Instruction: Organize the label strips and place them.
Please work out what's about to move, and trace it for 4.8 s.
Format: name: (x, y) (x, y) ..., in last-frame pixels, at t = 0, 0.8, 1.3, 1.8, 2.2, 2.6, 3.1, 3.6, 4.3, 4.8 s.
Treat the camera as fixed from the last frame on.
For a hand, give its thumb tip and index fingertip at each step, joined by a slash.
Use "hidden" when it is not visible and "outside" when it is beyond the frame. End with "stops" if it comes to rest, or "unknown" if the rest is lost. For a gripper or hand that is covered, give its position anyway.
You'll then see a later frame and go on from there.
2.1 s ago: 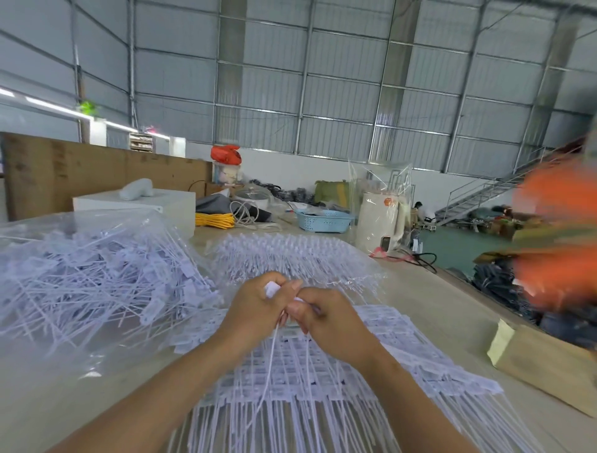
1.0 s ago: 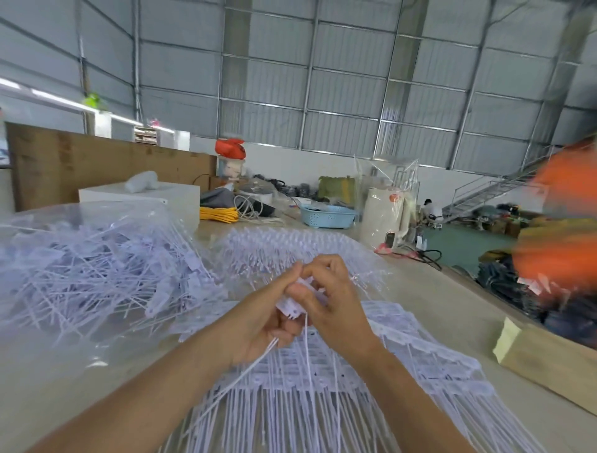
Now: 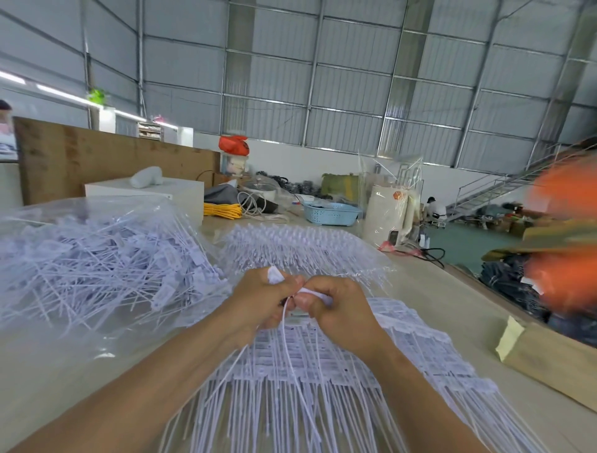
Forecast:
white plastic label strip: (325, 299) (374, 301) (318, 285) (315, 296) (331, 291) (390, 291) (401, 294) (316, 319) (316, 320) (321, 322)
bunch of white label ties: (275, 278) (268, 272) (291, 304) (276, 285) (283, 281) (278, 266) (258, 249) (210, 214) hidden hidden
left hand: (302, 276)/(297, 290) (281, 268)/(277, 281) (296, 249)/(325, 283) (300, 276)/(303, 291) (309, 267)/(311, 292) (292, 257)/(286, 277) (271, 226)/(288, 247) (236, 188)/(240, 201) (144, 231)/(128, 195) (143, 253)/(133, 244)
right hand: (296, 293)/(285, 303) (287, 288)/(288, 302) (289, 278)/(291, 280) (302, 295)/(306, 303) (301, 287)/(305, 301) (297, 273)/(309, 291) (323, 263)/(324, 267) (296, 320)/(294, 302) (293, 316)/(290, 296) (298, 315)/(293, 299)

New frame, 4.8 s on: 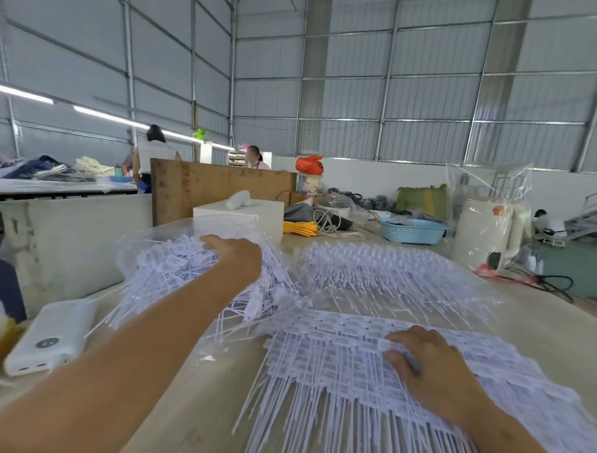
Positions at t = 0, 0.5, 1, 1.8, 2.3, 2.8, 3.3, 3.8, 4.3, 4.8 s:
white plastic label strip: (410, 355) (476, 366) (434, 339) (494, 318) (434, 271) (402, 275) (366, 318) (372, 326) (455, 280) (373, 312)
bunch of white label ties: hidden hidden hidden hidden (334, 308) (347, 331) (329, 316) (340, 319) (326, 315) (334, 314)
left hand: (238, 269)/(230, 261) (381, 378)/(373, 336) (394, 323)/(383, 330) (384, 301)/(370, 312) (336, 286)/(338, 283) (350, 313)/(356, 320) (348, 313)/(352, 316) (361, 306)/(359, 323) (333, 292)/(340, 298) (354, 294)/(352, 305)
right hand: (384, 344)/(377, 326) (392, 347)/(389, 332) (414, 341)/(412, 335) (394, 326)/(403, 331) (399, 265)/(409, 289) (367, 266)/(381, 269) (351, 320)/(350, 309) (359, 328)/(363, 342) (441, 272)/(442, 290) (341, 317)/(346, 301)

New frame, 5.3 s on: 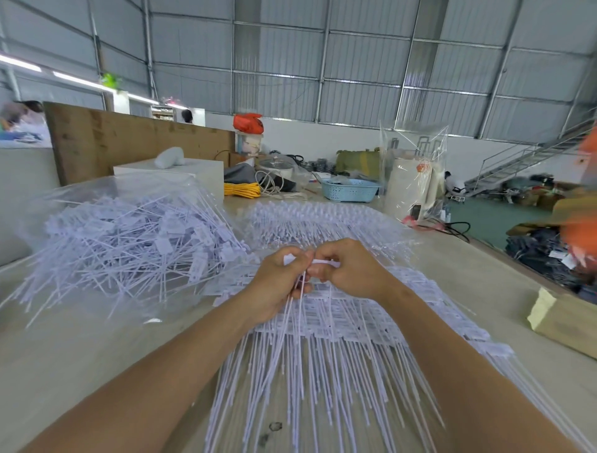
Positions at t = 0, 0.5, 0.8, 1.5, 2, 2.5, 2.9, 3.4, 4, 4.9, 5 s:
white plastic label strip: (327, 263) (379, 246) (372, 233) (323, 271) (331, 272) (327, 268) (366, 265) (352, 279) stops
bunch of white label ties: (290, 266) (298, 275) (291, 272) (290, 276) (293, 276) (295, 283) (251, 208) (170, 212) hidden hidden hidden
left hand: (312, 250)/(311, 260) (310, 252)/(305, 260) (304, 253)/(309, 260) (312, 255)/(305, 267) (313, 252)/(312, 265) (321, 265)/(312, 269) (258, 169)/(267, 184) (179, 218)/(174, 215) (186, 229)/(181, 190) (150, 189)/(171, 172) (147, 196)/(174, 183)
right hand: (307, 266)/(312, 273) (342, 251)/(345, 257) (353, 230)/(359, 248) (323, 275)/(319, 268) (313, 271)/(321, 281) (323, 267)/(319, 271) (354, 265)/(363, 275) (343, 293)/(344, 290) (334, 285)/(340, 282) (334, 277)/(340, 280) (333, 278)/(340, 278)

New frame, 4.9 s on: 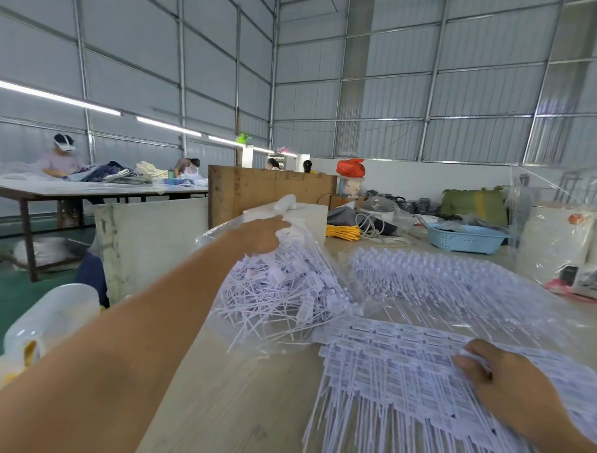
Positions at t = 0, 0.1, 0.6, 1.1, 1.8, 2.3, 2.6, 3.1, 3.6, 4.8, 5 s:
white plastic label strip: (476, 359) (476, 359) (469, 359) (481, 375) (445, 334) (467, 323) (451, 334) (474, 326) (471, 329) hidden hidden
white plastic label strip: hidden hidden hidden hidden hidden hidden hidden hidden hidden (414, 368) (437, 325)
bunch of white label ties: hidden hidden hidden hidden hidden hidden hidden (433, 335) (422, 325) (365, 318) (351, 294)
left hand: (272, 235)/(289, 220) (269, 241)/(291, 230) (405, 304)/(421, 302) (451, 373)/(453, 389) (431, 318)/(434, 336) (458, 311)/(462, 330) (450, 313)/(450, 338) (452, 321)/(449, 324) (432, 311)/(439, 323) (395, 275)/(394, 283) (369, 246)/(390, 258)
right hand: (453, 351)/(461, 355) (451, 351)/(460, 354) (452, 350)/(462, 364) (458, 374)/(470, 386) (454, 341)/(439, 335) (458, 325)/(468, 340) (453, 338)/(465, 359) (474, 328)/(472, 340) (459, 310)/(455, 314) (410, 380)/(420, 371) (443, 336)/(448, 327)

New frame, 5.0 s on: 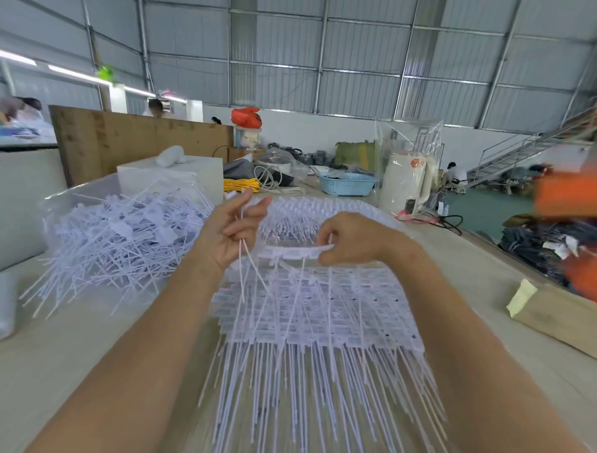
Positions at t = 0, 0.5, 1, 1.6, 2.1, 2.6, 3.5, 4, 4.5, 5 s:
white plastic label strip: (312, 252) (308, 288) (349, 241) (341, 268) (360, 255) (307, 259) (319, 257) (318, 256) (417, 291) (428, 293)
bunch of white label ties: (242, 238) (261, 244) (240, 273) (264, 236) (264, 230) (281, 237) (289, 246) (290, 246) (290, 246) (314, 243)
left hand: (255, 193)/(273, 202) (277, 252)/(275, 253) (269, 253)/(272, 257) (272, 231)/(273, 257) (278, 229)/(273, 250) (297, 238)/(282, 256) (307, 233)/(307, 264) (303, 236)/(299, 264) (293, 224)/(306, 251) (347, 232)/(335, 254)
right hand: (316, 260)/(320, 252) (316, 298)/(319, 295) (355, 248)/(356, 243) (362, 284)/(369, 280) (409, 253)/(424, 250) (291, 264)/(303, 277) (298, 258)/(299, 266) (299, 259)/(299, 264) (319, 231)/(327, 241) (340, 244)/(329, 221)

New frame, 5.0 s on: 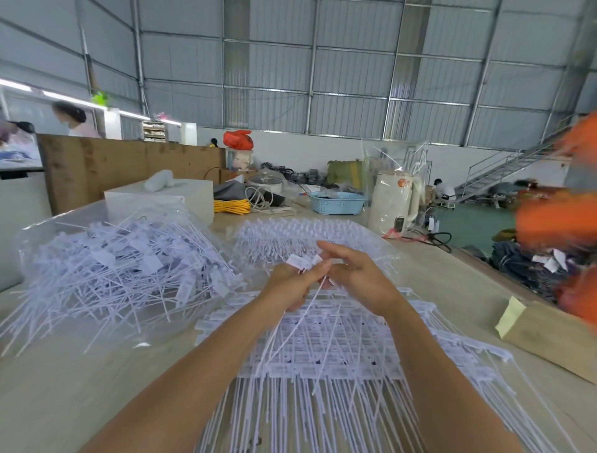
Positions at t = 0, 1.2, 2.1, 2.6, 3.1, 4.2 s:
white plastic label strip: (415, 318) (335, 291) (331, 292) (402, 321) (427, 332) (462, 341)
bunch of white label ties: (300, 268) (249, 268) (136, 239) hidden hidden hidden
left hand: (332, 257)/(322, 278) (263, 228)/(261, 249) (148, 258)/(150, 248) (307, 249)/(297, 270) (322, 284)/(321, 303) (320, 265)/(321, 274)
right hand: (326, 268)/(315, 245) (313, 288)/(325, 306) (312, 291)/(324, 308) (314, 290)/(319, 295) (318, 307)/(318, 280) (365, 282)/(374, 295)

